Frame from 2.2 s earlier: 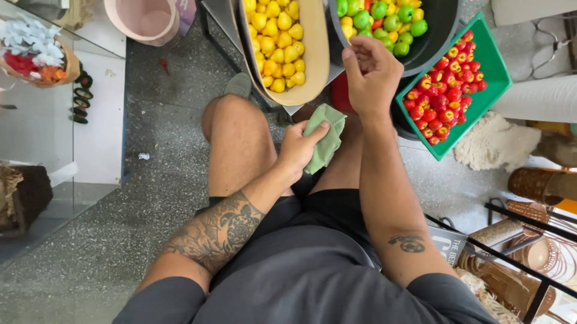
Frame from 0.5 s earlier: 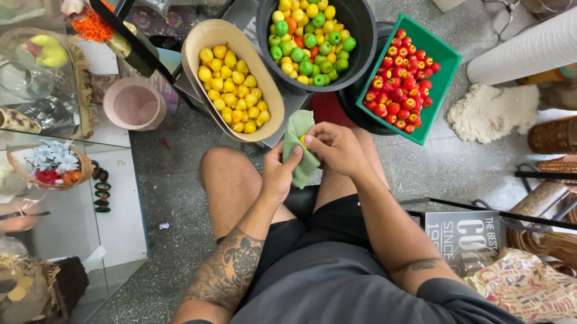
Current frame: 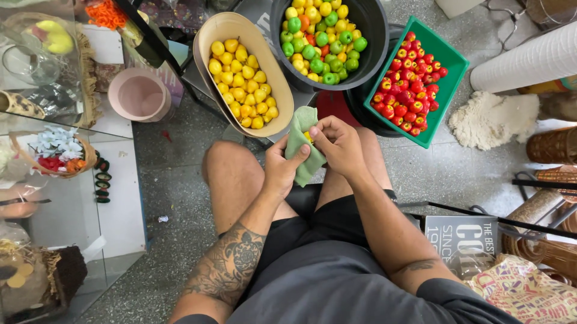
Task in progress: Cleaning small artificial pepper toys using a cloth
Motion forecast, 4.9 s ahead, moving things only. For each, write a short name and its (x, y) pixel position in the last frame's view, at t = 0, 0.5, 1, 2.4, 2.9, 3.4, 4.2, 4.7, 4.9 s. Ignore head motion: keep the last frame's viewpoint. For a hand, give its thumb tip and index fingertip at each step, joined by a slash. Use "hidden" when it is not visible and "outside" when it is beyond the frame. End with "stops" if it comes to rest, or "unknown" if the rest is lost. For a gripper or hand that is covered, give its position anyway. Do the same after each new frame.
left hand: (312, 142)/(305, 135) (302, 134)/(302, 139) (299, 136)/(301, 132) (294, 140)/(295, 140) (293, 142)/(294, 143) (298, 140)/(300, 141) (300, 136)/(301, 134) stops
right hand: (311, 130)/(312, 133) (308, 143)/(304, 131) (308, 145)/(305, 137) (313, 142)/(306, 132) (313, 148)/(312, 132) (312, 140)/(304, 129) (309, 142)/(302, 131) stops

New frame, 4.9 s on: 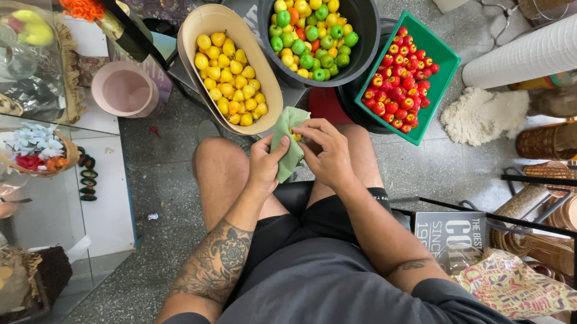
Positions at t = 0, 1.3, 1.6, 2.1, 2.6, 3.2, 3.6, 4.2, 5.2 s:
light green cloth: (288, 144) (285, 140) (287, 140) (286, 140) (287, 140) (281, 139) (308, 165) (301, 170) (305, 167)
small yellow toy pepper: (296, 136) (297, 140) (294, 139) (294, 138) (293, 136) (292, 135) (277, 109) hidden hidden
left hand: (290, 133)/(290, 132) (289, 138)/(286, 134) (285, 136)/(286, 136) (284, 135)/(285, 137) (286, 133)/(286, 136) (285, 133)/(282, 135) (316, 160)/(309, 155) (307, 167)/(298, 165) (310, 168)/(303, 163)
right hand: (296, 140)/(293, 128) (295, 145)/(292, 130) (296, 142)/(290, 131) (293, 142)/(288, 132) (295, 140)/(286, 131) (293, 142)/(290, 131) (279, 114)/(280, 92) (233, 101)/(227, 87) unknown

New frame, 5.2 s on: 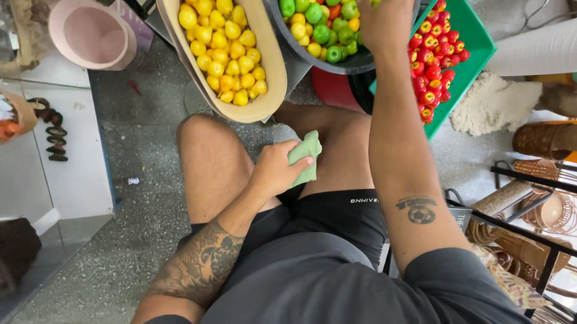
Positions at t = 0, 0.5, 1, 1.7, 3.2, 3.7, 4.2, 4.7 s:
light green cloth: (306, 157) (305, 154) (294, 132) (305, 132) (303, 131) (300, 127) (306, 139) (301, 135)
small yellow toy pepper: hidden outside (330, 108) (313, 136) (314, 138) (309, 134) (312, 135) (315, 136)
left hand: (310, 159)/(304, 152) (309, 154)/(303, 146) (276, 112)/(292, 123) (305, 129)/(308, 125) (306, 124)/(309, 121) (304, 124)/(302, 120) (306, 127)/(307, 131) (305, 126)/(303, 127)

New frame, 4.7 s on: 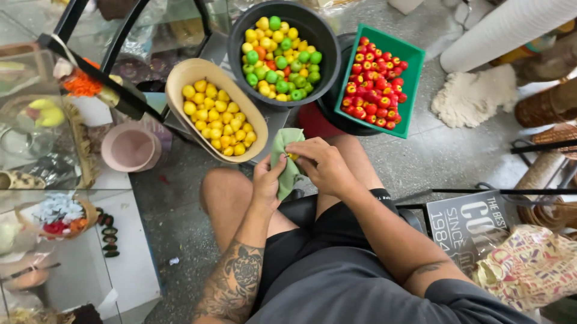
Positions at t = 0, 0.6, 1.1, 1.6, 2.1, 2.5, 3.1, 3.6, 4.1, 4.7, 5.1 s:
light green cloth: (286, 161) (283, 161) (282, 161) (279, 160) (281, 160) (281, 159) (277, 160) (271, 165) (283, 183) (280, 180) (286, 177)
small yellow toy pepper: (293, 156) (290, 155) (290, 154) (287, 155) (287, 153) (287, 156) (284, 154) (276, 158) (265, 141) hidden hidden
left hand: (285, 153)/(286, 155) (282, 151)/(284, 157) (280, 151)/(283, 159) (279, 151)/(281, 158) (278, 151)/(282, 156) (278, 152)/(281, 157) (278, 150)/(278, 152) (268, 153)/(273, 160) (287, 174)/(283, 171) (284, 174)/(277, 185) (290, 172)/(283, 183)
right hand: (296, 158)/(287, 150) (289, 160)/(278, 148) (289, 158)/(284, 144) (287, 158)/(278, 145) (286, 156)/(280, 148) (285, 158)/(277, 147) (286, 154)/(276, 146) (275, 162)/(262, 149) (263, 152)/(258, 134) (241, 108)/(239, 102) (268, 91)/(268, 87)

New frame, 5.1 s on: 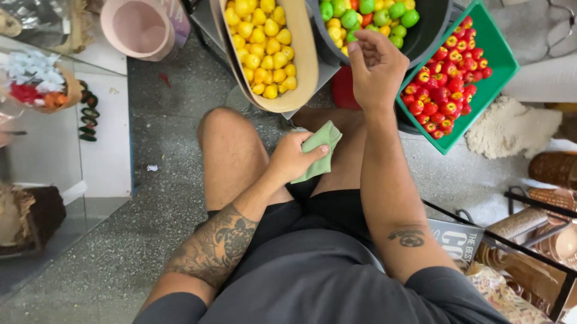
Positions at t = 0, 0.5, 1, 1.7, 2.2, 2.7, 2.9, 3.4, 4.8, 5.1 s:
light green cloth: (319, 150) (317, 149) (315, 149) (302, 121) (316, 135) (315, 139) (318, 139) (317, 137) (310, 134) (308, 133)
small yellow toy pepper: hidden hidden hidden (333, 106) (329, 139) (323, 137) (328, 138) (326, 133) (321, 129) (319, 131)
left hand: (327, 147)/(313, 154) (325, 146)/(312, 154) (322, 145)/(315, 150) (291, 108)/(304, 111) (322, 125)/(322, 129) (315, 119)/(321, 130) (319, 121)/(324, 133) (315, 119)/(319, 130) (307, 117)/(312, 124) (306, 118)/(311, 125)
right hand: (355, 42)/(356, 36) (367, 5)/(360, 4) (350, 13)/(351, 7) (345, 100)/(340, 91) (332, 143)/(326, 128) (324, 145)/(319, 132) (328, 143)/(325, 131) (325, 141)/(323, 126) (324, 140)/(321, 126) (319, 141)/(319, 125)

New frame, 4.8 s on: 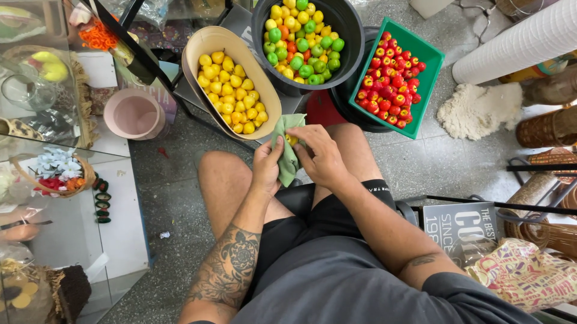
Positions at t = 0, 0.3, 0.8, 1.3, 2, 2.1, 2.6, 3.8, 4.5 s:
light green cloth: (288, 148) (286, 149) (286, 150) (287, 150) (276, 154) (278, 154) (281, 152) (283, 152) (281, 158)
small yellow toy pepper: (292, 139) (292, 142) (291, 141) (292, 142) (277, 144) (280, 146) (285, 144) (284, 144) (276, 130)
left hand: (281, 136)/(287, 141) (280, 137)/(287, 142) (280, 136)/(287, 143) (282, 137)/(288, 142) (268, 136)/(277, 142) (271, 136)/(279, 142) (275, 139)/(282, 142) (277, 140)/(283, 144) (279, 141)/(284, 147)
right hand: (295, 143)/(287, 132) (292, 146)/(286, 132) (290, 146)/(286, 132) (291, 146)/(287, 133) (281, 146)/(269, 135) (286, 146)/(274, 134) (285, 149)/(276, 134) (286, 149)/(277, 134) (275, 136)/(274, 120)

